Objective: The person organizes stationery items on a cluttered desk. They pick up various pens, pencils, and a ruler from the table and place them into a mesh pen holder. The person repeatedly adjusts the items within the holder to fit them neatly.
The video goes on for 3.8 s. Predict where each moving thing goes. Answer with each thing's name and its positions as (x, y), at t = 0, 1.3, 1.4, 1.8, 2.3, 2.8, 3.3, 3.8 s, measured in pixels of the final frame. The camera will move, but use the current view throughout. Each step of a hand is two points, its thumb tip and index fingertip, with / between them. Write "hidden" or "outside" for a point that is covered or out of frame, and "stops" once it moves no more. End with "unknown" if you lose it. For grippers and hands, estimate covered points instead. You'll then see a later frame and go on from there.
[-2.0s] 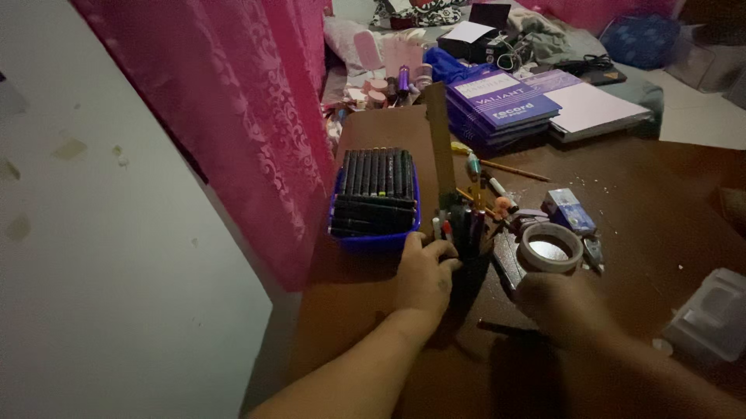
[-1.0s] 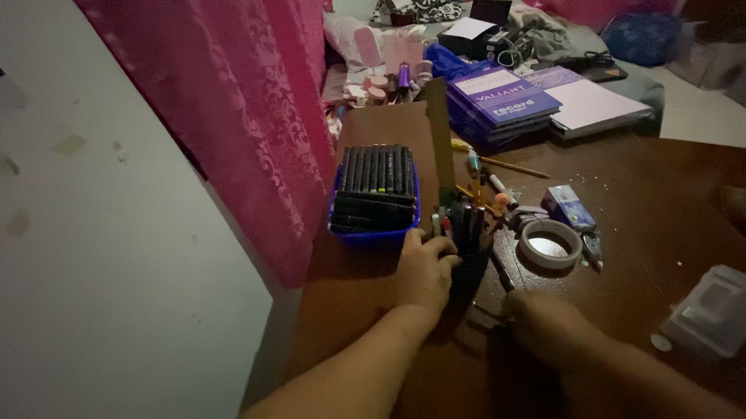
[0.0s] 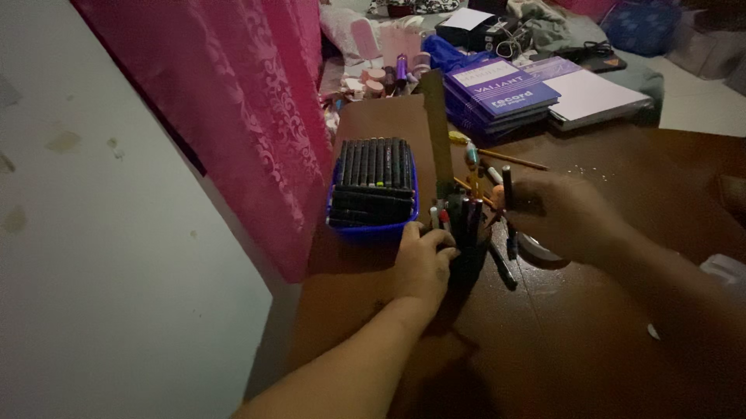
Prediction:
black pen with silver tip: (509, 212) (480, 196) (479, 198) (477, 206) (471, 215) (468, 220) (466, 219) (461, 218)
right hand: (499, 218)/(497, 201) (475, 210)/(478, 200) (474, 214)/(480, 207) (475, 225)/(473, 218) (468, 234)/(470, 225) (468, 239)/(472, 233) (465, 241)/(472, 234) (455, 238)/(466, 231)

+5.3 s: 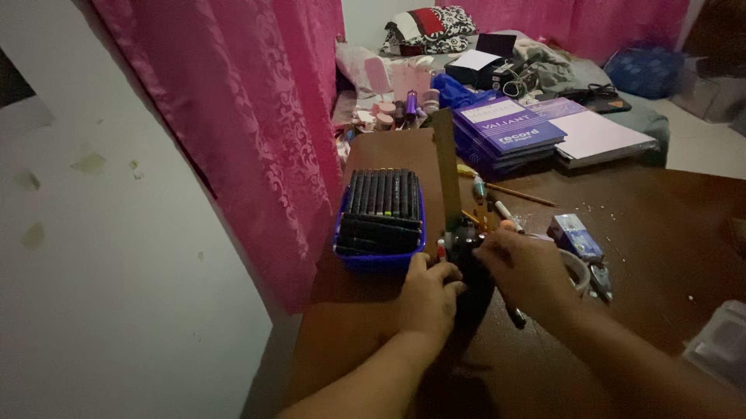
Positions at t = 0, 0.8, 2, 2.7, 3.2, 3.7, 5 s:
black marker pen: (513, 312) (513, 312) (514, 281) (552, 228) (539, 213) (498, 233) (482, 268)
left hand: (460, 287)/(456, 278) (463, 287)/(458, 279) (461, 286)/(457, 277) (461, 286)/(456, 278) (457, 276)/(456, 273) (449, 267)/(451, 265) (475, 261)/(462, 258)
right hand: (481, 254)/(487, 251) (526, 283)/(530, 280) (515, 311)/(525, 296) (540, 242)/(545, 244) (511, 229)/(522, 230) (483, 253)/(492, 254) (476, 275)/(476, 268)

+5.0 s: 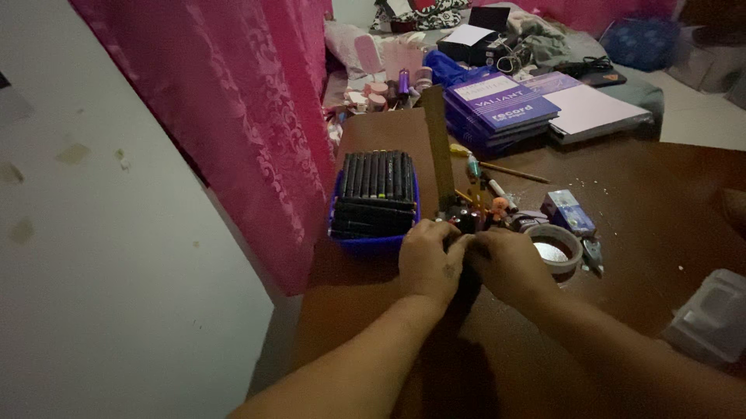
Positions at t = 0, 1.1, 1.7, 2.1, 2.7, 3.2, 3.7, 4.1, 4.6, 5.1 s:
left hand: (469, 238)/(456, 235) (467, 247)/(458, 242) (466, 246)/(458, 240) (464, 246)/(457, 242) (456, 252)/(458, 245) (468, 254)/(459, 249) (468, 249)/(458, 246) stops
right hand: (470, 252)/(470, 246) (471, 255)/(471, 244) (471, 256)/(471, 245) (475, 253)/(472, 244) (487, 231)/(485, 223) (528, 194)/(521, 187) (489, 250)/(478, 241) (491, 268)/(478, 257) (494, 249)/(488, 252) (497, 244)/(501, 227)

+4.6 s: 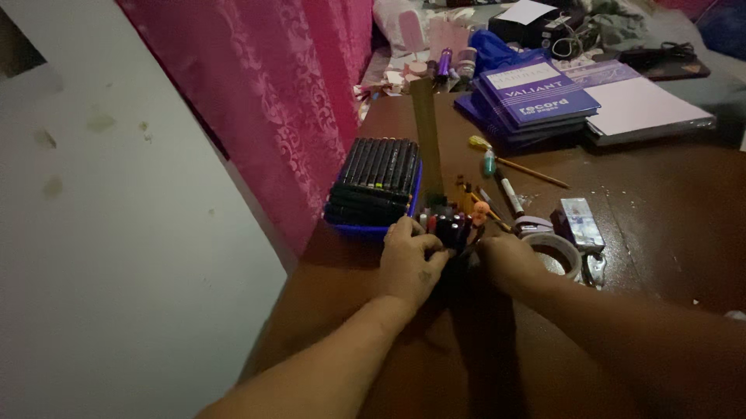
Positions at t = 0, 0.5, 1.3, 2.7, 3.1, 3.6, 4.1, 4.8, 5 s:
pale green pen: hidden (491, 237) (500, 184) (504, 182) (471, 211) (458, 223) (452, 234) (443, 225) (442, 226)
left hand: (447, 253)/(441, 250) (442, 250)/(437, 247) (437, 251)/(429, 246) (432, 247)/(424, 239) (430, 248)/(426, 238) (423, 239)/(429, 238) (454, 237)/(434, 232) (438, 228)/(437, 224) (430, 230)/(434, 225)
right hand: (486, 253)/(481, 254) (487, 248)/(494, 231) (492, 221)/(498, 205) (479, 218)/(490, 215) (444, 239)/(460, 236) (437, 249)/(452, 241) (453, 264)/(458, 255) (441, 254)/(448, 236) (441, 251)/(448, 238)

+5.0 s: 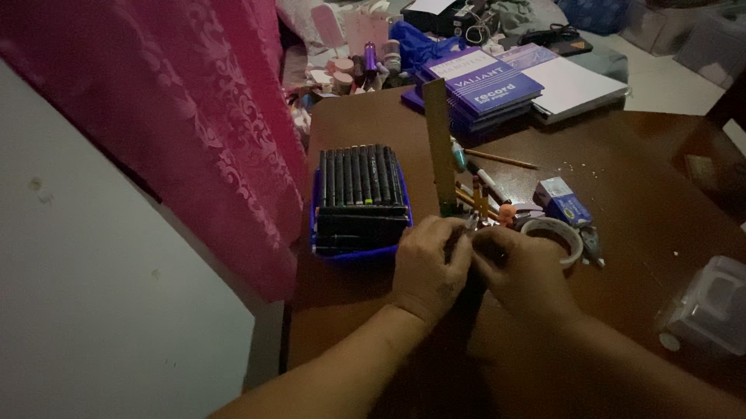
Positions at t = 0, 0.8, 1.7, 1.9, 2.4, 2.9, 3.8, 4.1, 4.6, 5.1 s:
pale green pen: (470, 227) (464, 229) (459, 232) (457, 235) (456, 239) (454, 235) hidden hidden hidden hidden
left hand: (465, 236)/(465, 228) (452, 235)/(455, 229) (447, 238)/(452, 234) (447, 240)/(450, 239) (446, 246)/(448, 245) (445, 245)/(444, 240) stops
right hand: (471, 254)/(473, 239) (467, 255)/(468, 242) (462, 255)/(467, 247) (465, 256)/(466, 246) (463, 257)/(465, 246) (465, 259)/(463, 247) (470, 245)/(475, 238) (521, 196)/(522, 206) (504, 221)/(504, 211) (501, 265)/(488, 234)

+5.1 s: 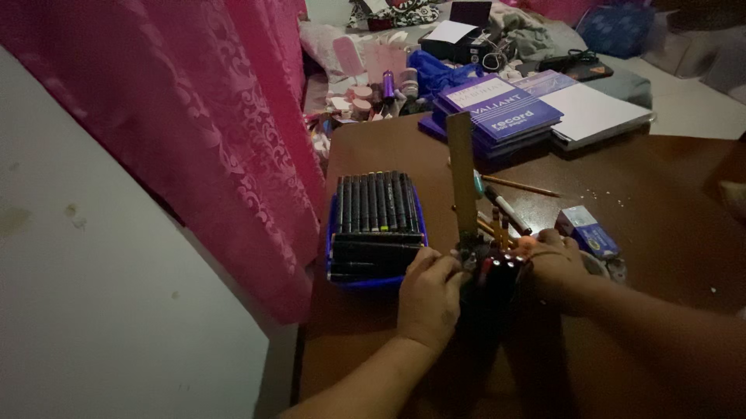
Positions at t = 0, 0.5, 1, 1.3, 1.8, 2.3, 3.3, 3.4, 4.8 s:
yellow pencil: (499, 235) (497, 236) (497, 237) (497, 236) (498, 230) (545, 197) (547, 183) (542, 191) hidden
left hand: (462, 273)/(459, 272) (462, 275)/(461, 273) (461, 275)/(459, 273) (458, 274)/(459, 271) (460, 273)/(459, 271) (461, 280)/(457, 276) (461, 268)/(453, 266) (462, 268)/(454, 265) (522, 177)/(534, 149)
right hand: (521, 299)/(506, 265) (518, 294)/(508, 272) (519, 284)/(517, 270) (523, 285)/(522, 270) (512, 262)/(520, 267) (530, 240)/(533, 242) (523, 239)/(516, 228) (520, 240)/(510, 233) (519, 260)/(503, 250)

